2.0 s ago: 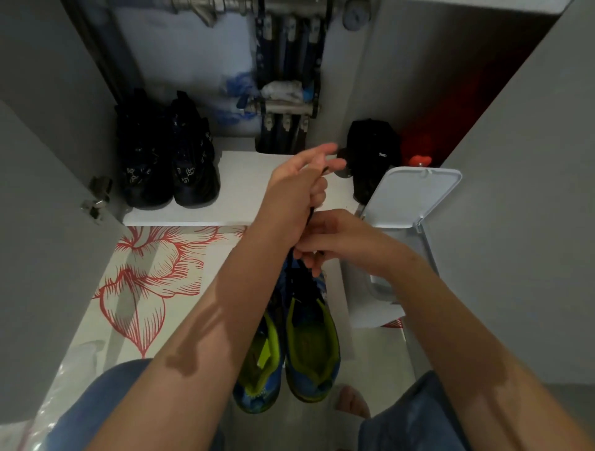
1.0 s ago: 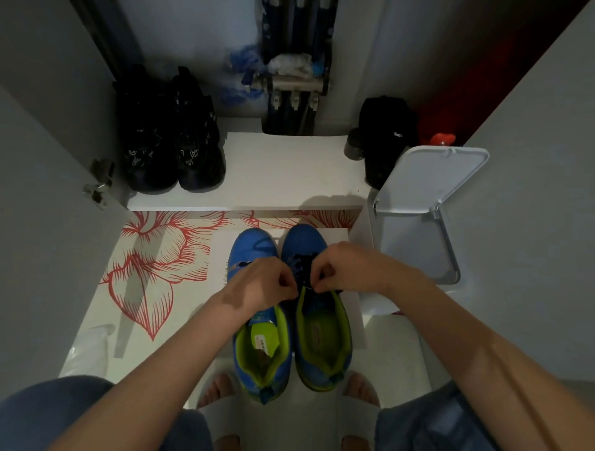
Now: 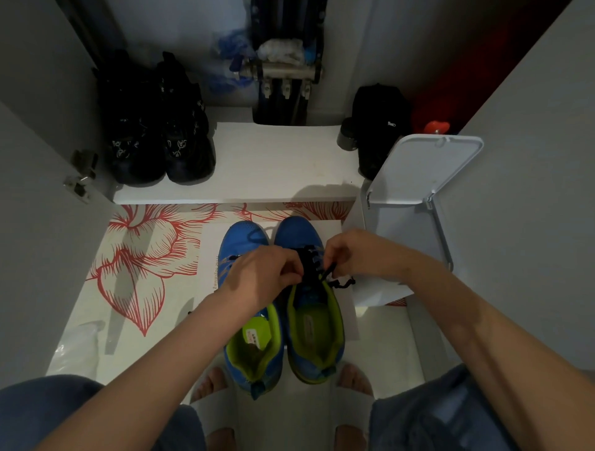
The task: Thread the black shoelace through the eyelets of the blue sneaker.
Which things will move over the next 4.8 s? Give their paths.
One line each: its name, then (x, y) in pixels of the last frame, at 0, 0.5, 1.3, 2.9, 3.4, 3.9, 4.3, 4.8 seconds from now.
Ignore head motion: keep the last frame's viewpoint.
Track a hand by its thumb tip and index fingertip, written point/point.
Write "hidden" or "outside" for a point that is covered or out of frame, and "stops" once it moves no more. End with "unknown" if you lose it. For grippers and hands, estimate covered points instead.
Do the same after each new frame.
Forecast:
left hand: (300, 268)/(304, 265) (271, 274)/(275, 275) (295, 276)/(294, 276) (300, 262)/(295, 259) (285, 252)/(290, 256) (286, 276)/(274, 257) (280, 248)/(291, 245) (292, 247)/(296, 249)
right hand: (334, 275)/(324, 270) (335, 256)/(314, 261) (328, 276)/(326, 275) (316, 260)/(304, 258) (311, 265)/(307, 261) (323, 250)/(319, 253) (319, 271)/(315, 257) (322, 242)/(325, 245)

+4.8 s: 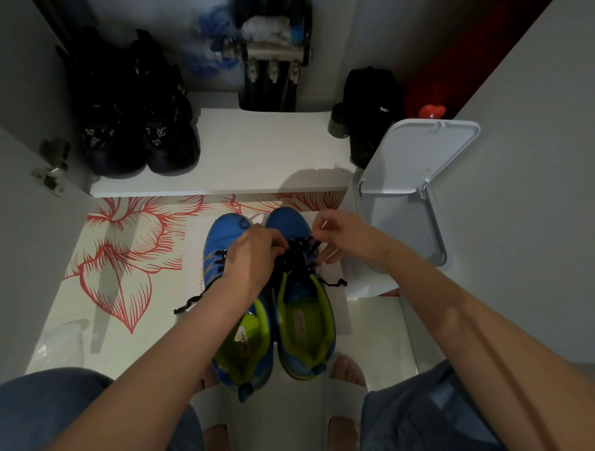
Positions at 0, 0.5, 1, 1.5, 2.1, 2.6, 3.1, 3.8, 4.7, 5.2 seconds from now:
left hand: (281, 241)/(286, 242) (265, 249)/(269, 240) (262, 250)/(264, 240) (261, 238)/(263, 238) (270, 234)/(274, 230) (273, 238)/(271, 233) (277, 257)/(263, 240) (270, 252)/(263, 225) (277, 231)/(270, 219) (277, 239)/(264, 242)
right hand: (312, 235)/(315, 238) (314, 231)/(314, 241) (303, 231)/(290, 226) (305, 229)/(302, 233) (298, 233)/(303, 235) (314, 220)/(313, 223) (316, 223)/(309, 227) (323, 232)/(311, 229) (314, 247)/(308, 240) (312, 247)/(307, 243)

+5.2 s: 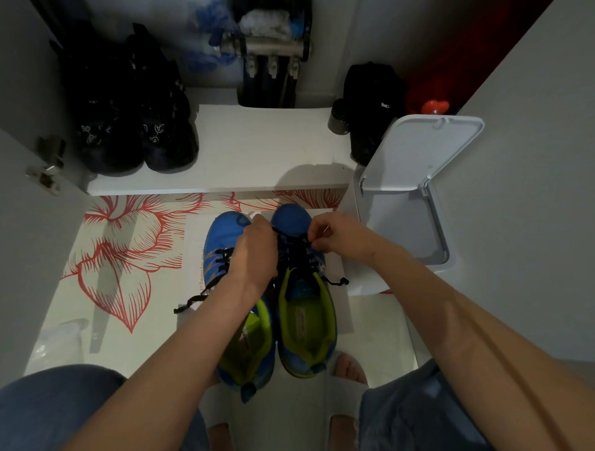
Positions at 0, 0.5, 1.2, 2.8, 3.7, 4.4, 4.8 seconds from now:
black shoelace: (296, 248) (295, 248) (298, 249) (298, 249) (297, 251) (299, 252) (307, 256)
left hand: (278, 238)/(265, 241) (274, 231)/(269, 230) (280, 241)/(268, 234) (273, 238)/(277, 236) (279, 248)/(279, 246) (283, 241)/(281, 242) (279, 256)/(284, 245)
right hand: (313, 245)/(308, 241) (309, 242)/(311, 238) (310, 235)/(305, 232) (312, 233)/(308, 229) (318, 259)/(311, 252) (315, 247)/(312, 248) (322, 261)/(313, 251)

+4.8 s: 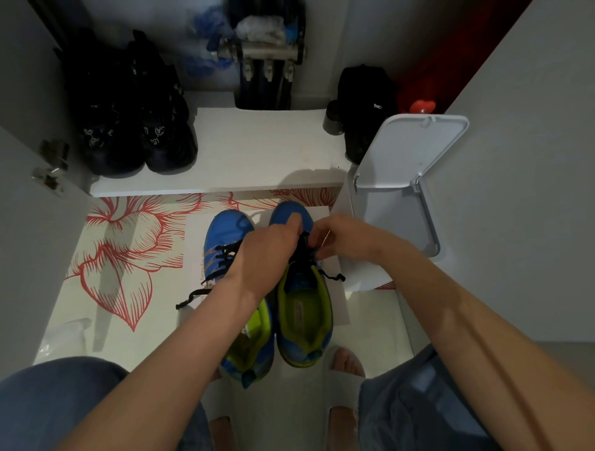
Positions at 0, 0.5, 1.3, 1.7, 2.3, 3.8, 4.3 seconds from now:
left hand: (277, 250)/(282, 240) (273, 243)/(279, 239) (264, 237)/(268, 225) (271, 251)/(267, 240) (269, 243)/(271, 247) (274, 249)/(275, 251) (277, 247)/(277, 245)
right hand: (318, 255)/(310, 246) (327, 253)/(315, 252) (314, 254)/(309, 252) (313, 245)/(312, 245) (301, 224)/(300, 225) (325, 253)/(321, 251) (313, 255)/(312, 255)

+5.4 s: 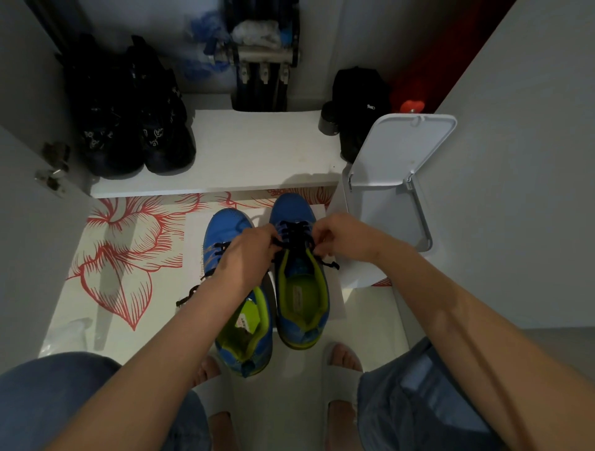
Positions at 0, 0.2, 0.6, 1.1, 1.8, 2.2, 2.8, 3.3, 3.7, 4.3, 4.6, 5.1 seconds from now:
black shoelace: (297, 237) (296, 237) (297, 238) (297, 238) (296, 239) (300, 240) (285, 215) (296, 202) (301, 196) (302, 207) (299, 228) (300, 235)
left hand: (272, 243)/(270, 232) (281, 239)/(280, 239) (274, 242)/(276, 248) (274, 244)/(275, 245) (279, 254)/(271, 267) (264, 246)/(269, 253) (274, 97)/(294, 78) (266, 134)/(267, 124) (295, 257)/(294, 241) (277, 232)/(274, 236) (292, 253)/(274, 245) (277, 247)/(273, 254)
right hand: (316, 251)/(315, 249) (318, 242)/(318, 247) (316, 243)/(316, 245) (315, 242)/(318, 243) (328, 248)/(328, 256) (351, 189)/(362, 199) (280, 209)/(289, 195) (285, 139)/(280, 160) (300, 103)/(287, 125) (319, 95)/(310, 120) (304, 201)/(311, 165) (302, 270)/(324, 273)

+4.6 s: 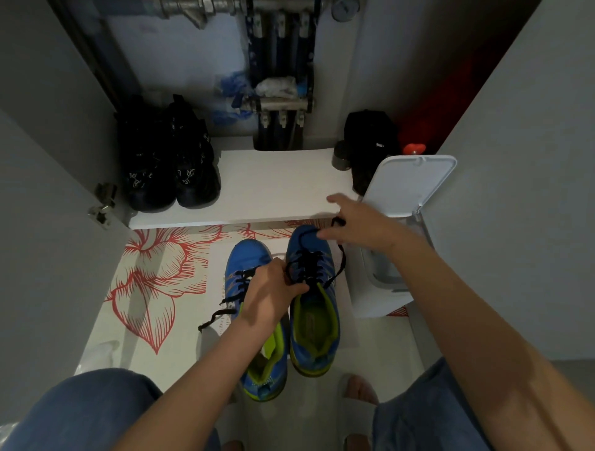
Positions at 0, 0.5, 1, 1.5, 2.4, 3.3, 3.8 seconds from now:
black shoelace: (312, 258) (313, 264) (313, 264) (313, 264) (314, 273) (312, 267) (312, 264)
left hand: (306, 281)/(289, 273) (292, 275)/(288, 282) (315, 288)/(294, 282) (307, 292)/(291, 278) (317, 257)/(323, 259) (310, 263)/(311, 255) (312, 255)/(315, 252)
right hand: (316, 234)/(323, 201) (315, 298)/(335, 300) (312, 303)/(325, 294) (321, 300)/(330, 298) (300, 241)/(309, 261) (334, 254)/(319, 249) (317, 258)/(307, 250)

